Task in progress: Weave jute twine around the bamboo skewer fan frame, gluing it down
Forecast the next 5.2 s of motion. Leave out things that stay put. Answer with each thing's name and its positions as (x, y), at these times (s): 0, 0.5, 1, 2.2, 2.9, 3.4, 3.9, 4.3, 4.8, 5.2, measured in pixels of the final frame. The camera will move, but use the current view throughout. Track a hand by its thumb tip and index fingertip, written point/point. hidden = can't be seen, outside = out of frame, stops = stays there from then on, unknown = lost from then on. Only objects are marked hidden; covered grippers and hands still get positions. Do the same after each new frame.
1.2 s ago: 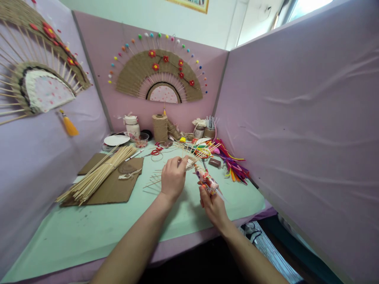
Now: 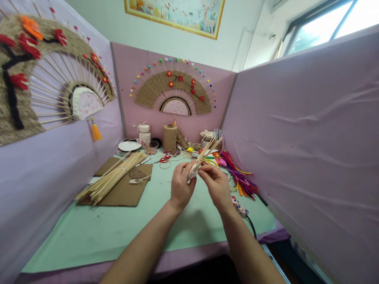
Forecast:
bamboo skewer fan frame with dotted center: (195, 168) (196, 169) (190, 167) (168, 162) (183, 160) (186, 159) (186, 161) (180, 165) (181, 166) (177, 163)
left hand: (193, 173)/(195, 160) (195, 173)/(196, 161) (190, 171)/(191, 158) (169, 159)/(162, 158) (174, 161)/(171, 164) (165, 159)/(171, 165) (165, 159)/(174, 163) (170, 164)/(171, 161) (171, 162)/(173, 161) (157, 163)/(170, 159)
right hand: (198, 171)/(198, 171) (196, 173)/(199, 173) (190, 185)/(200, 171) (176, 175)/(173, 176) (190, 162)/(192, 163) (193, 162)/(194, 163) (194, 161)/(194, 163) (191, 162)/(188, 165) (190, 163)/(190, 166) (187, 164)/(184, 165)

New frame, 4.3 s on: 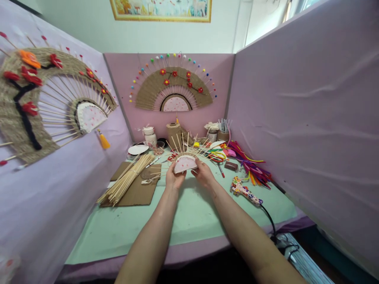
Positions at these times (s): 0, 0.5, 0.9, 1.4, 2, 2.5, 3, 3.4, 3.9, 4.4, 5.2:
bamboo skewer fan frame with dotted center: (186, 161) (187, 162) (183, 160) (183, 160) (192, 158) (197, 156) (197, 157) (191, 156) (192, 157) (196, 156) (192, 173)
left hand: (176, 161)/(176, 159) (176, 160)/(179, 158) (164, 162)/(176, 157) (164, 163)/(177, 157) (171, 159)/(186, 158) (188, 160)/(189, 161) (190, 164)/(188, 165) (183, 164)/(183, 163) (185, 164)/(183, 162) (190, 163)/(187, 161) (156, 182)/(153, 179)
right hand: (195, 157)/(194, 160) (195, 159)/(196, 161) (192, 160)/(190, 161) (192, 162)/(190, 161) (185, 167)/(184, 169) (190, 162)/(190, 163) (191, 164)/(190, 165) (191, 163)/(193, 161) (201, 154)/(201, 160) (207, 152)/(203, 158) (202, 170)/(202, 171)

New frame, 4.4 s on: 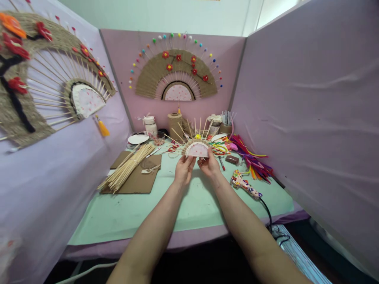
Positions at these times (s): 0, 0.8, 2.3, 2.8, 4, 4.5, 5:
bamboo skewer fan frame with dotted center: (197, 148) (192, 164) (191, 171) stops
short cream lace strip: (150, 170) (149, 170) (219, 108) hidden hidden hidden hidden
left hand: (191, 154)/(188, 152) (155, 172)/(153, 169) (176, 154)/(175, 158) (175, 154)/(173, 158) (166, 152)/(171, 160) (167, 152)/(172, 160) (168, 152)/(175, 161)
right hand: (208, 144)/(204, 150) (202, 162)/(202, 163) (216, 104)/(214, 104) (224, 132)/(226, 135) (222, 132)/(221, 131) (218, 140)/(219, 138) (219, 145)/(217, 138)

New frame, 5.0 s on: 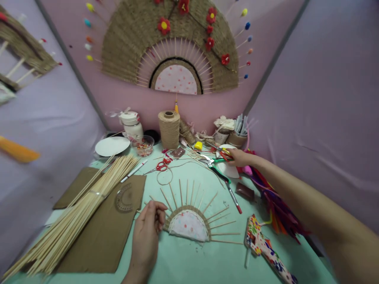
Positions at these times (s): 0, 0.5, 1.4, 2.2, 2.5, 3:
white paper semicircle: (229, 169) (225, 157) (218, 135) (217, 150) stops
bunch of colorful pipe cleaners: (280, 207) (280, 207) (280, 207) (275, 196) (296, 169) (280, 197)
left hand: (153, 201)/(163, 210) (156, 201)/(166, 210) (159, 198)/(166, 206) (166, 199)/(171, 208) stops
right hand: (227, 163)/(223, 151) (232, 167)/(215, 160) (224, 133)/(224, 136) (260, 186)/(259, 167) (283, 162)/(281, 151) (262, 184)/(261, 179)

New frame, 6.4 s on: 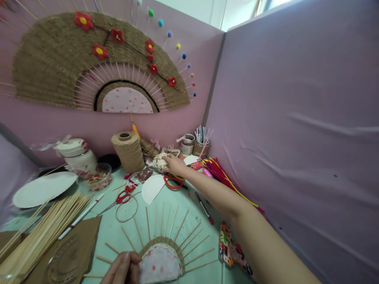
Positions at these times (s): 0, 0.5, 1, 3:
white paper semicircle: (191, 159) (191, 159) (191, 159) (190, 147)
bundle of cream lace ribbon: (160, 162) (167, 143) (163, 107) (186, 141)
right hand: (163, 170)/(163, 159) (168, 138)/(166, 134) (163, 98)/(163, 97) (192, 153)/(193, 150)

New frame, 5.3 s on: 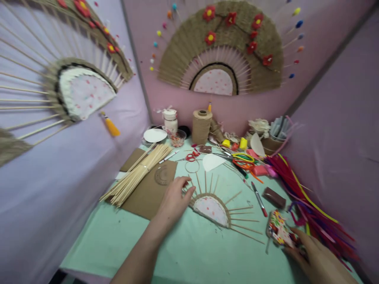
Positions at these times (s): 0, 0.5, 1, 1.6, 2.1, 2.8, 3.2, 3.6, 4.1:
colorful patterned glue gun: (284, 235) (279, 226) stops
bundle of bamboo skewers: (137, 173) (140, 169) (135, 167) (148, 148) stops
large jute twine spool: (201, 127) (201, 127) (201, 127) (199, 127) (208, 128) (211, 124) stops
clear bowl of beads: (178, 138) (178, 138) (178, 138) (179, 137) (172, 138) (171, 136) (169, 136) (170, 140) (173, 144)
left hand: (191, 183)/(190, 180) (142, 175)/(139, 166) (132, 175)/(130, 167) (179, 142)/(178, 143) (181, 144)/(177, 138) (176, 143)/(177, 143) (174, 144)/(175, 145) (175, 144)/(177, 143) (204, 212)/(211, 201)
right hand: (286, 241)/(285, 232) (257, 213)/(257, 198) (237, 211)/(232, 199) (197, 124)/(200, 114) (209, 121)/(210, 114) (187, 139)/(189, 135) unknown

